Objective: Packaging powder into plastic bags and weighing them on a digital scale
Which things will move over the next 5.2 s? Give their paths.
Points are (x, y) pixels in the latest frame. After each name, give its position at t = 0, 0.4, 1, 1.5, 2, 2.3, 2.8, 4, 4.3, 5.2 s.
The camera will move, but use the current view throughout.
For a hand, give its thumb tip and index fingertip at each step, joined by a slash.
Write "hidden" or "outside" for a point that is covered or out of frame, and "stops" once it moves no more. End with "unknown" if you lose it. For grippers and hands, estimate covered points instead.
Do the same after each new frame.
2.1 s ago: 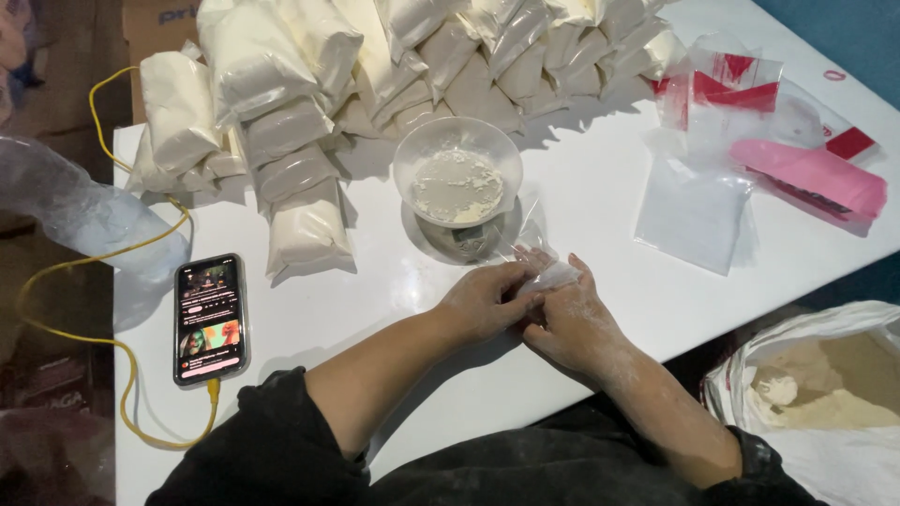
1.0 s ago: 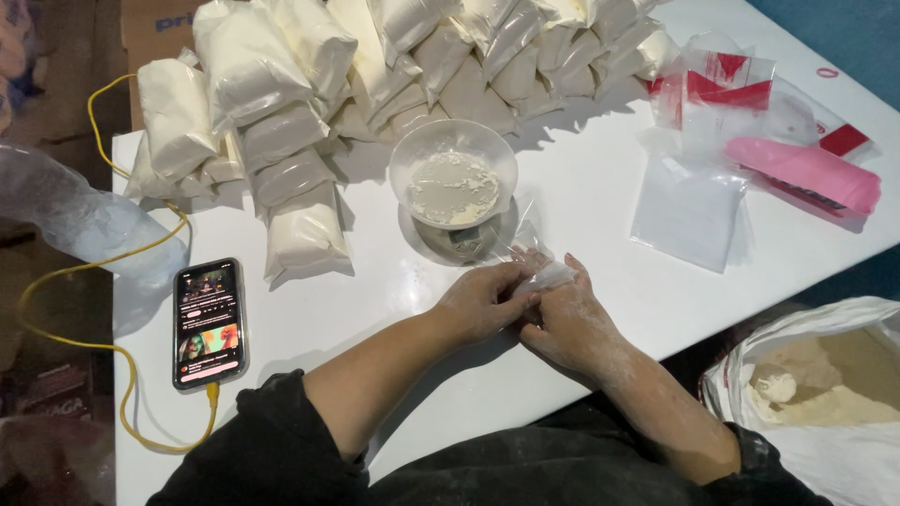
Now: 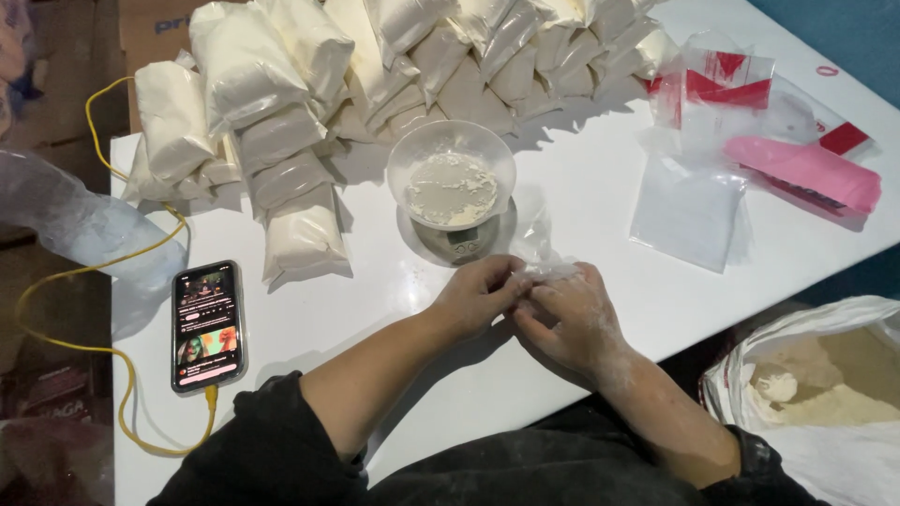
small clear plastic bag: (537, 260) (544, 259) (566, 268) (674, 289) outside (879, 351) (824, 389) (816, 368) (798, 377) (785, 390)
small powder-coated scoop: (778, 387) (778, 387) (778, 387) (778, 387) (797, 381) (810, 378) (830, 372) (885, 398) (892, 383) (840, 350)
left hand: (528, 280)/(531, 278) (527, 277)/(527, 263) (549, 277)/(552, 273) (642, 282)/(638, 284) outside/(899, 318) (868, 334)/(859, 333) (826, 363)/(812, 362) (794, 349)/(805, 326) (785, 369)/(777, 353) (785, 379)/(775, 364)
right hand: (512, 311)/(533, 309) (525, 294)/(525, 273) (559, 283)/(582, 281) (689, 287)/(696, 279) (881, 354)/(890, 363) (845, 359)/(856, 361) (804, 381)/(821, 377) outside outside (838, 337)/(846, 343)

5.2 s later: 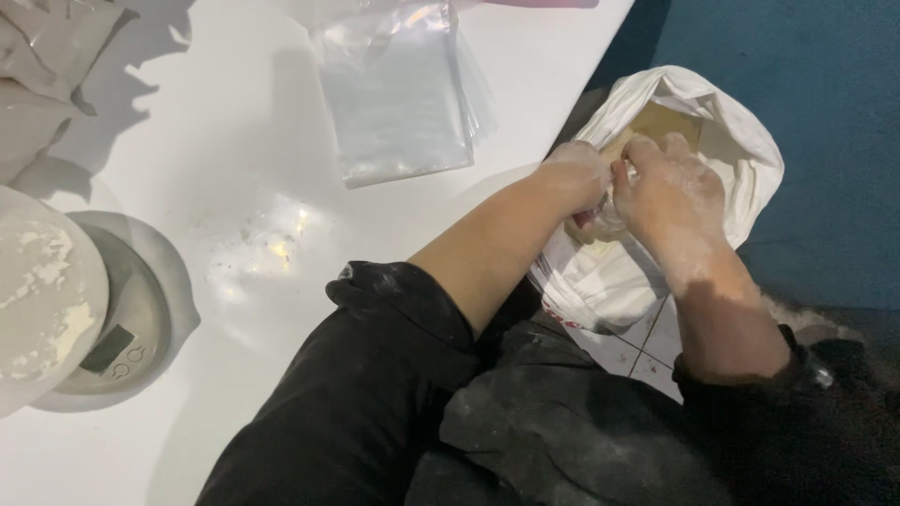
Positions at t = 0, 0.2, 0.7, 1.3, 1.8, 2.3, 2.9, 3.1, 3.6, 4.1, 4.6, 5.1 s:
small clear plastic bag: (602, 214) (605, 209) (620, 182) (618, 177) (619, 178) (611, 185) (614, 172) (614, 173) (613, 167) (616, 166) (611, 164) (604, 179)
small powder-coated scoop: (623, 183) (645, 180) hidden hidden (664, 208) (636, 174) (642, 221) (614, 236) (622, 217) (615, 204) (636, 213) (637, 172)
left hand: (598, 204)/(586, 190) (593, 200)/(581, 193) (593, 178)/(586, 172) (590, 181)/(585, 168) (594, 189)/(589, 158) (590, 200)/(587, 159) (581, 179)/(596, 150) (600, 182)/(601, 144) (585, 149)/(597, 149) (599, 136)/(607, 133) (597, 164)/(603, 135) (587, 189)/(601, 143)
right hand: (619, 163)/(629, 158) (661, 146)/(675, 137) (631, 194)/(637, 186) (629, 197)/(624, 194) (685, 187)/(677, 172) (648, 139)/(653, 156) (644, 197)/(654, 194) (599, 234)/(608, 220) (611, 212)/(619, 199) (617, 191)/(614, 194) (653, 236)/(651, 187) (663, 140)/(664, 137)

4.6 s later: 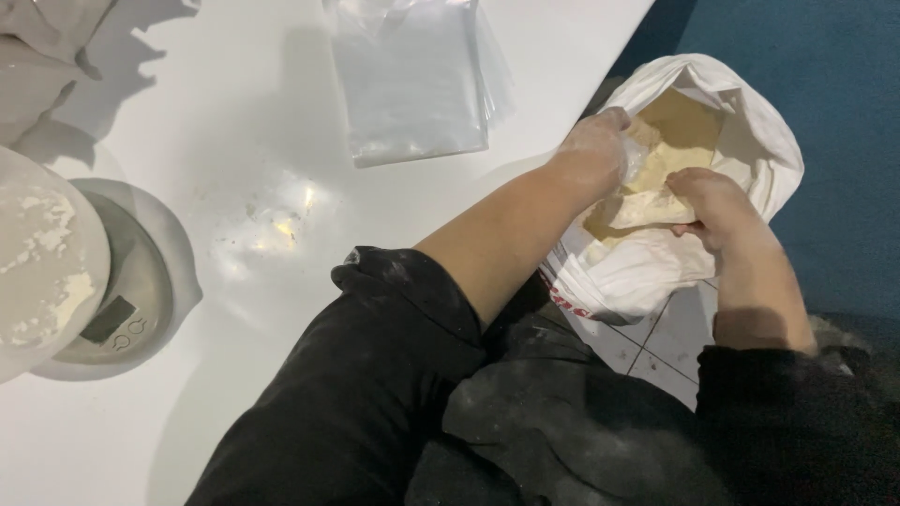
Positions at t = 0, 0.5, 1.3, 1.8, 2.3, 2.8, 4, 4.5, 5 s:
small clear plastic bag: (631, 156) (622, 172) (619, 180) (627, 155) (630, 151) (625, 173) (637, 169) (640, 167) (629, 168)
small powder-coated scoop: (651, 208) (658, 165) (681, 191) (615, 210) (675, 190) (661, 159) (675, 151) (631, 198) (694, 181)
left hand: (617, 156)/(625, 126) (604, 181)/(621, 134) (604, 181)/(600, 171) (616, 175)/(606, 123) (621, 151)/(621, 133) (621, 189)/(620, 142) (620, 151)/(633, 142) (622, 149)/(638, 142) (618, 161)/(630, 143)
right hand: (667, 233)/(668, 182) (687, 134)/(688, 131) (702, 151)/(724, 114) (615, 217)/(613, 200) (704, 214)/(702, 165) (697, 129)/(688, 136) (660, 174)/(674, 165) (633, 193)/(628, 195) (728, 153)/(716, 151)

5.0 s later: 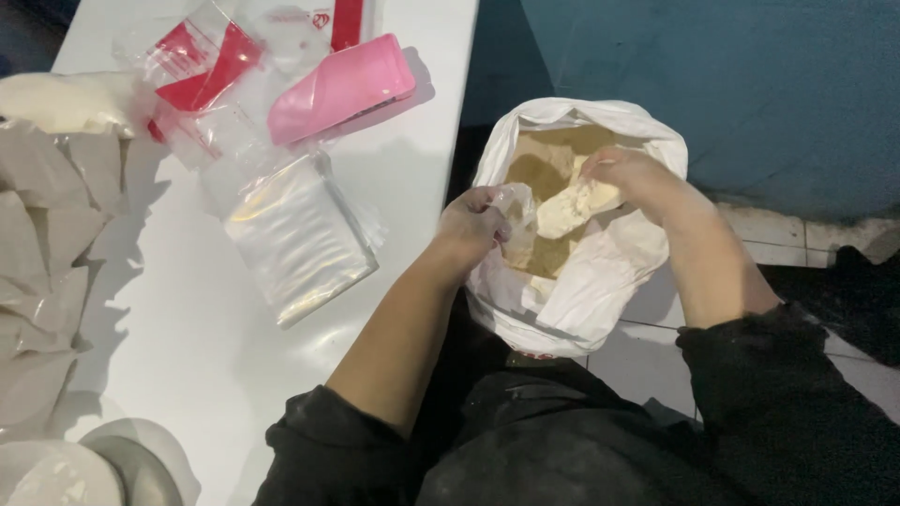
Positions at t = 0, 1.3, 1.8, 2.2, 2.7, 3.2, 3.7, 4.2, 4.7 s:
small clear plastic bag: (516, 221) (508, 213) (510, 216) (509, 224) (509, 234) (504, 232) (505, 232) (507, 233) (510, 238)
small powder-coated scoop: (577, 205) hidden (561, 233) (563, 183) (517, 199) (556, 192) (549, 233) (571, 200) (535, 201)
left hand: (501, 221)/(508, 200) (495, 206)/(499, 172) (493, 202)/(494, 167) (492, 202)/(498, 168) (493, 206)/(493, 167) (486, 202)/(486, 165) (487, 197)/(485, 165) (490, 200)/(481, 168) (497, 203)/(490, 163)
right hand: (587, 173)/(581, 173) (535, 256)/(547, 230) (558, 202)/(557, 208) (580, 150)/(577, 154) (513, 184)/(513, 172) (554, 170)/(562, 160) (552, 229)/(551, 228) (583, 168)/(579, 163) (530, 176)/(534, 176)

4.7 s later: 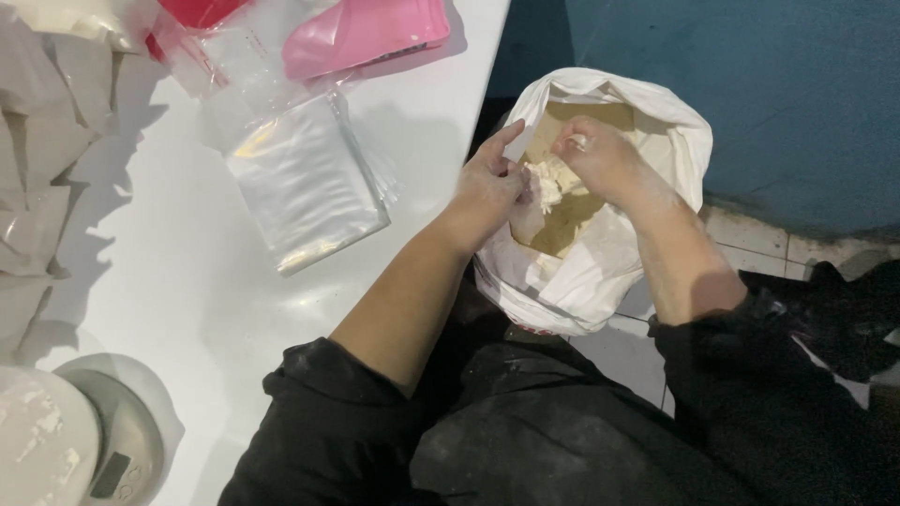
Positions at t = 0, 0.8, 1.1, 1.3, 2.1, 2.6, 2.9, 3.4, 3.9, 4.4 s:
small clear plastic bag: (529, 208) (531, 187) (532, 189) (530, 193) (532, 189) (530, 199) stops
small powder-coated scoop: (557, 173) (584, 127) (561, 188) (551, 216) (601, 171) (544, 159) (557, 138) (559, 189) (560, 221) (594, 144)
right hand: (556, 146)/(560, 146) (599, 111)/(606, 109) (548, 188)/(551, 186) (548, 214)/(553, 217) (610, 136)/(607, 134) (534, 155)/(540, 150) (560, 121)/(569, 105) (559, 211)/(567, 206) (556, 190)/(555, 184) (608, 108)/(606, 105)

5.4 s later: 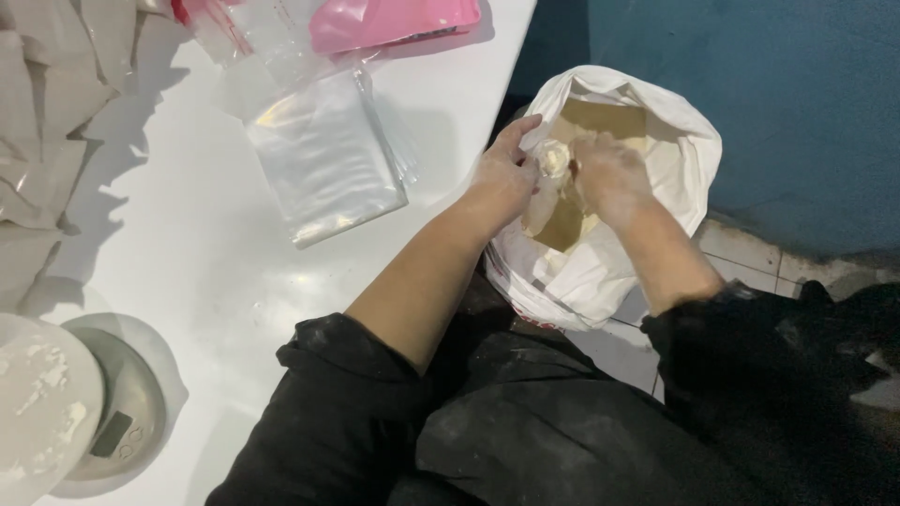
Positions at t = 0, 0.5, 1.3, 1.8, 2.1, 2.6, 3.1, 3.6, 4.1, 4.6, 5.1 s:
small clear plastic bag: (546, 186) (547, 182) (544, 192) (546, 189) (550, 186) (549, 190) (560, 176) (558, 168) stops
small powder-coated scoop: (578, 197) (565, 219) (592, 144) (563, 144) (591, 183) hidden hidden hidden hidden hidden hidden
left hand: (529, 156)/(537, 115) (528, 157)/(537, 119) (530, 163)/(543, 119) (535, 158)/(542, 118) (532, 161)/(541, 121) (533, 162)/(542, 124) (531, 158)/(542, 112) (538, 162)/(550, 113) (532, 161)/(543, 113) (537, 165)/(539, 127) (536, 170)/(544, 135)
right hand: (582, 160)/(583, 155) (565, 209)/(554, 201) (622, 105)/(610, 103) (563, 134)/(564, 119) (576, 142)/(591, 152) (555, 158)/(550, 156) (593, 136)/(587, 124) (568, 207)/(561, 141) (574, 158)/(568, 145) (587, 152)/(591, 152) (569, 189)/(576, 182)

